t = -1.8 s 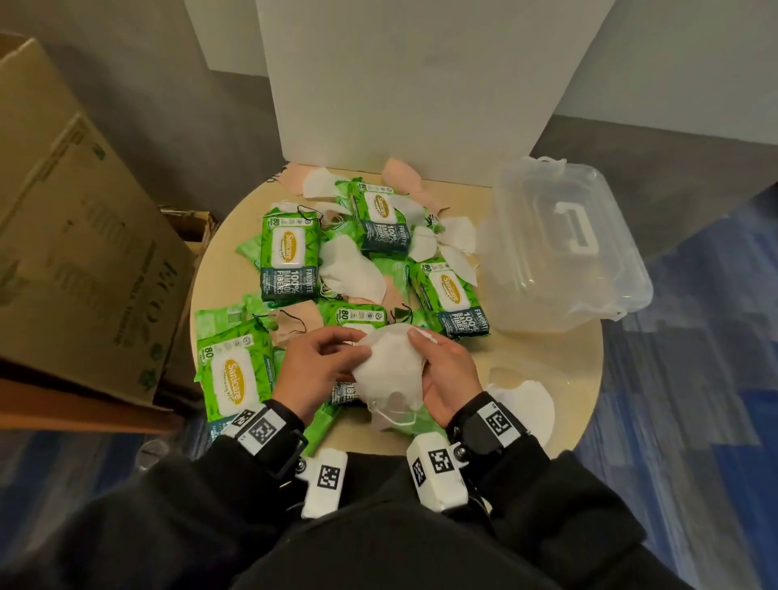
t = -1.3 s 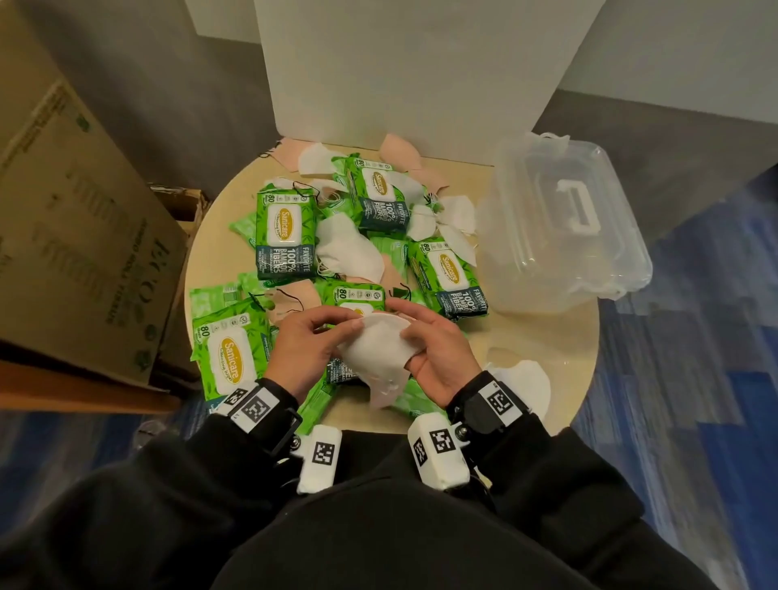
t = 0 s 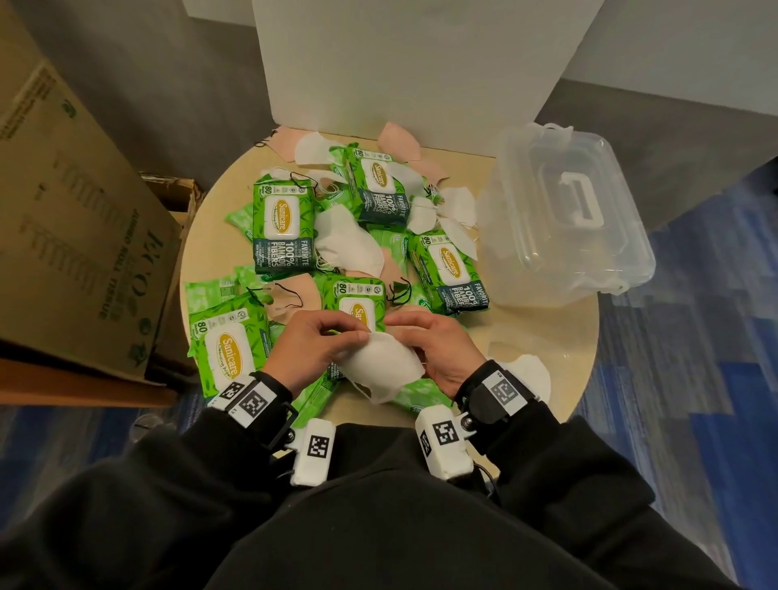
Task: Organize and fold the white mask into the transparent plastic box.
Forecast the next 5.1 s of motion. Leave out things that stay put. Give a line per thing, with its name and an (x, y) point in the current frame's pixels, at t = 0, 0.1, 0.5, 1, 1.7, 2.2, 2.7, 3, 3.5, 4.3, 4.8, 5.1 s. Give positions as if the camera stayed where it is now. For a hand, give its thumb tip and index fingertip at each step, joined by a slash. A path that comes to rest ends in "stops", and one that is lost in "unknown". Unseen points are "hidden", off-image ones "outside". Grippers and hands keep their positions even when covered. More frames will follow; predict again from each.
white face mask: (382, 362) (380, 361) (374, 355) (373, 351) (372, 349) (361, 305) (382, 297) (389, 323) (458, 354) (528, 373) (527, 382) (522, 386)
left hand: (365, 334)/(365, 332) (364, 332)/(366, 329) (361, 326)/(363, 320) (360, 321)/(363, 315) (358, 322)/(359, 313) (353, 293)/(354, 285) (393, 340)/(394, 336) (375, 298)/(374, 266) (433, 355)/(429, 351) (499, 357)/(497, 359) (511, 367)/(506, 370) (507, 375)/(504, 377)
right hand: (389, 334)/(382, 321) (390, 334)/(382, 321) (390, 331)/(379, 318) (388, 327)/(376, 321) (382, 328)/(374, 322) (408, 289)/(404, 311) (391, 314)/(386, 312) (413, 320)/(404, 316) (484, 356)/(478, 354) (557, 379)/(558, 365) (553, 387)/(562, 379) (556, 384)/(552, 380)

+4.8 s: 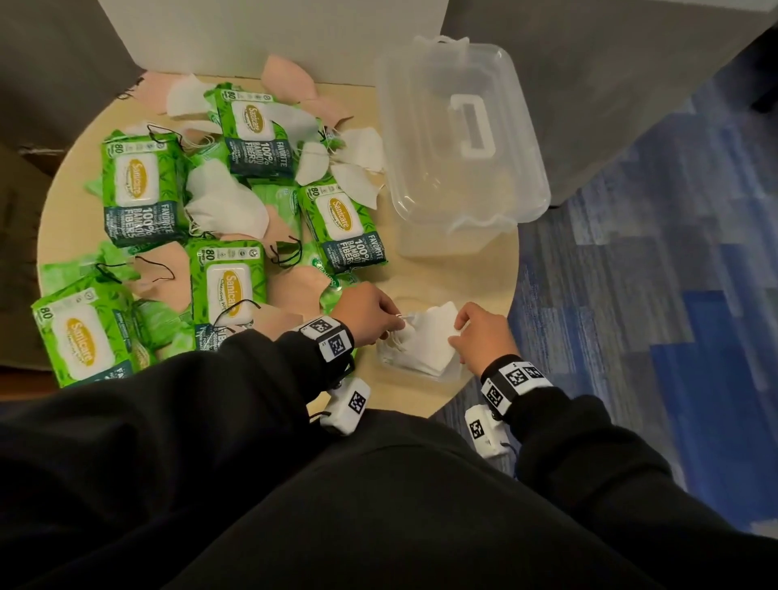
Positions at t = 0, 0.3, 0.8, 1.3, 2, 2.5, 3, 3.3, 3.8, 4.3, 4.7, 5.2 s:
white face mask: (429, 337) (426, 341) (423, 342) (412, 340) (405, 345) (420, 354) (418, 348) (418, 348) (418, 348) hidden hidden hidden
white face mask: hidden hidden hidden hidden hidden hidden hidden (143, 131) (143, 131) (155, 139) (133, 117) (122, 150)
white face mask: hidden hidden hidden hidden hidden hidden hidden (199, 129) (199, 129) (199, 129) (186, 121) (222, 162)
left hand: (401, 323)/(396, 327) (400, 332)/(396, 334) (406, 337)/(398, 335) (396, 320)/(392, 319) (386, 324)/(378, 315) (388, 328)/(379, 320) (305, 279)/(304, 272) (198, 209)/(196, 198) (102, 119)/(87, 98) (157, 139)/(157, 147) (125, 111)/(118, 115) (69, 124)/(78, 118)
right hand: (453, 339)/(458, 330) (457, 336)/(454, 332) (455, 333)/(452, 332) (413, 344)/(414, 313) (393, 333)/(406, 322) (392, 336)/(397, 316) (344, 275)/(337, 262) (287, 202)/(288, 188) (237, 107)/(269, 85) (203, 131)/(192, 86) (189, 120)/(194, 130) (225, 145)/(217, 141)

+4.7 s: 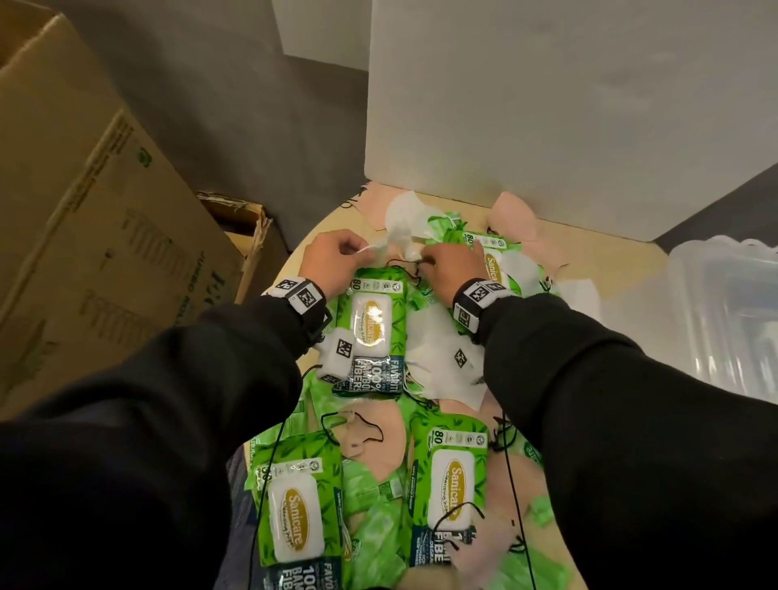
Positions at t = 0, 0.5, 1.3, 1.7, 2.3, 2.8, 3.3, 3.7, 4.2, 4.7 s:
white face mask: (372, 248) (387, 316) (528, 497) (602, 572) outside outside outside outside (454, 512) (493, 558)
white face mask: (410, 249) (475, 336) (546, 485) (613, 563) hidden hidden hidden outside (531, 545) hidden
left hand: (375, 251)/(367, 253) (360, 297)/(371, 294) (547, 508)/(537, 484) (620, 586)/(605, 545) outside/(589, 571) outside outside outside/(537, 589) (460, 518)/(457, 493) (508, 576)/(480, 544)
right hand: (425, 261)/(424, 268) (504, 339)/(494, 330) (576, 492)/(573, 483) outside/(642, 575) outside outside outside outside (560, 568)/(549, 552) (549, 567)/(527, 562)

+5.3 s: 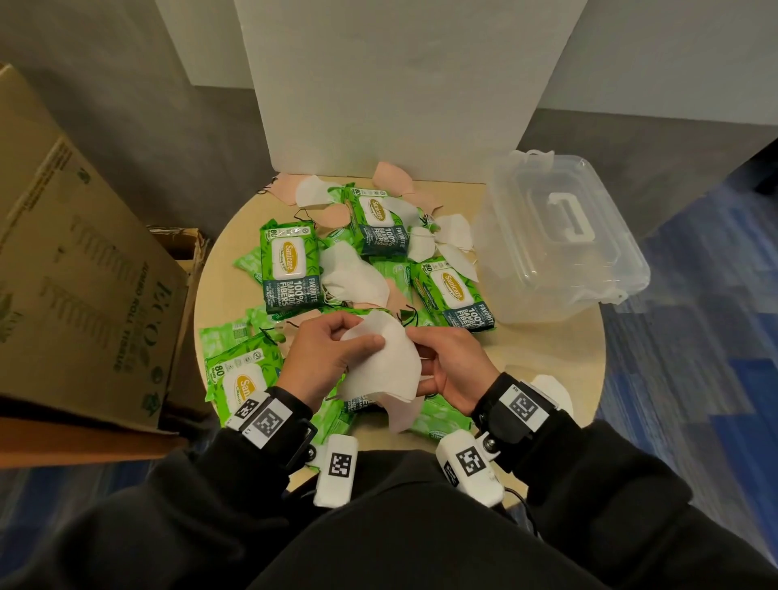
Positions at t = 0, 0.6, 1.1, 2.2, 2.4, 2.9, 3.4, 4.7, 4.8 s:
white face mask: (383, 359) (383, 365) (383, 373) (402, 380) (393, 372) (380, 352) (402, 347) (437, 379) (454, 386)
left hand: (381, 340)/(365, 338) (386, 349)/(370, 343) (384, 356)/(373, 347) (384, 369)/(386, 349) (389, 364)/(378, 366) (380, 351)/(370, 352) (377, 350)/(364, 308) (418, 369)/(414, 383) (438, 373)/(432, 385)
right hand: (405, 332)/(392, 339) (407, 335)/(394, 345) (402, 334)/(395, 348) (405, 357)/(401, 354) (409, 352)/(405, 348) (403, 320)/(389, 364) (407, 332)/(403, 337) (473, 369)/(469, 373) (492, 376)/(486, 378)

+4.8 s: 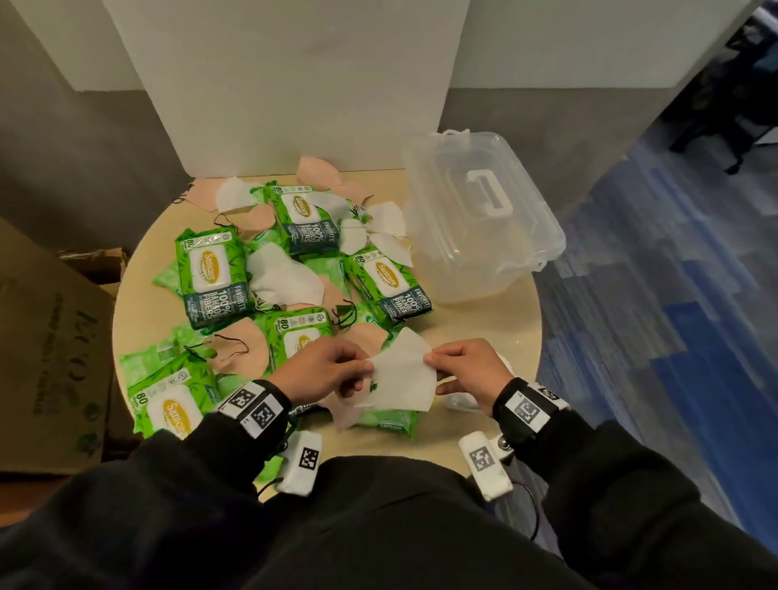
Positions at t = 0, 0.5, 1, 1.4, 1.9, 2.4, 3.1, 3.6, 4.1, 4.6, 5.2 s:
white face mask: (400, 373) (494, 363) (500, 376) (505, 376) (501, 384) (501, 388) (473, 366) stops
white face mask: (287, 279) (287, 279) (287, 279) (287, 279) (287, 279) (287, 279) (287, 279) (287, 279) (281, 293) (254, 288) (286, 312)
white face mask: (353, 236) (353, 236) (353, 236) (353, 236) (353, 236) (353, 236) (353, 236) (353, 236) (347, 238) (309, 320) (311, 333)
left hand: (371, 365)/(366, 378) (447, 361)/(451, 355) (456, 369)/(458, 368) (470, 369)/(468, 367) (475, 395)/(464, 388) (473, 396)/(461, 393) (333, 322)/(335, 318) (298, 311)/(283, 289) (257, 306)/(270, 287) (244, 286)/(238, 289) (271, 318)/(268, 321)
right hand: (427, 359)/(422, 362) (514, 361)/(514, 360) (517, 372)/(520, 365) (507, 370)/(517, 357) (493, 361)/(471, 354) (480, 367)/(470, 360) (386, 313)/(382, 304) (345, 263)/(351, 235) (344, 241)/(341, 239) (316, 289)/(323, 284) (317, 307)/(312, 317)

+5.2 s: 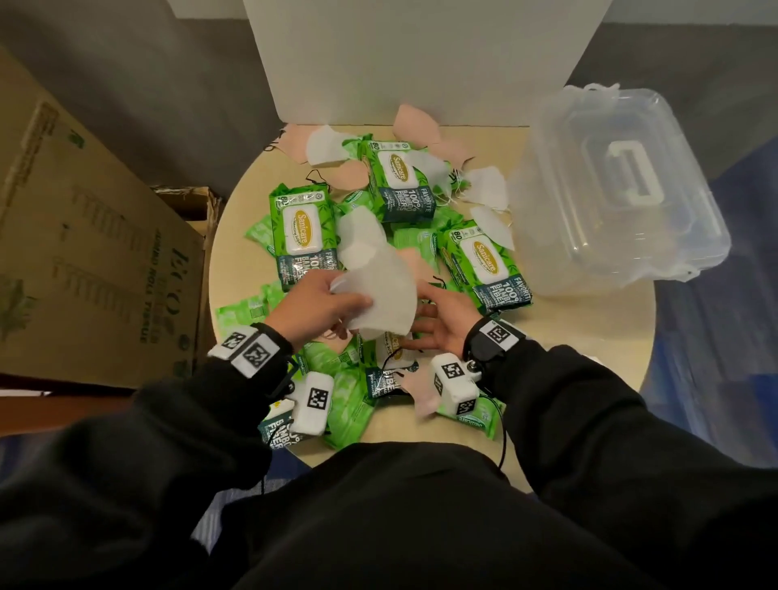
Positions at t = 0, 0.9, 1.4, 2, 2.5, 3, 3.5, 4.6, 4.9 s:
white face mask: (379, 292) (378, 315) (381, 321) (385, 327) (387, 328) (392, 319) (481, 333) (584, 393) (585, 394)
white face mask: (399, 314) (402, 298) hidden hidden hidden hidden hidden hidden hidden
left hand: (369, 302)/(364, 303) (365, 313)/(358, 319) (371, 322)/(356, 327) (380, 327)/(358, 334) (380, 327)/(364, 332) (391, 311)/(386, 281) (439, 333)/(439, 321) (568, 383)/(565, 386) (576, 387)/(569, 390)
right hand: (411, 289)/(404, 300) (406, 314)/(406, 306) (405, 309)/(402, 305) (408, 310)/(404, 305) (404, 313)/(403, 306) (410, 302)/(405, 296) (522, 321)/(515, 312) (626, 384)/(617, 370) (622, 385)/(619, 367)

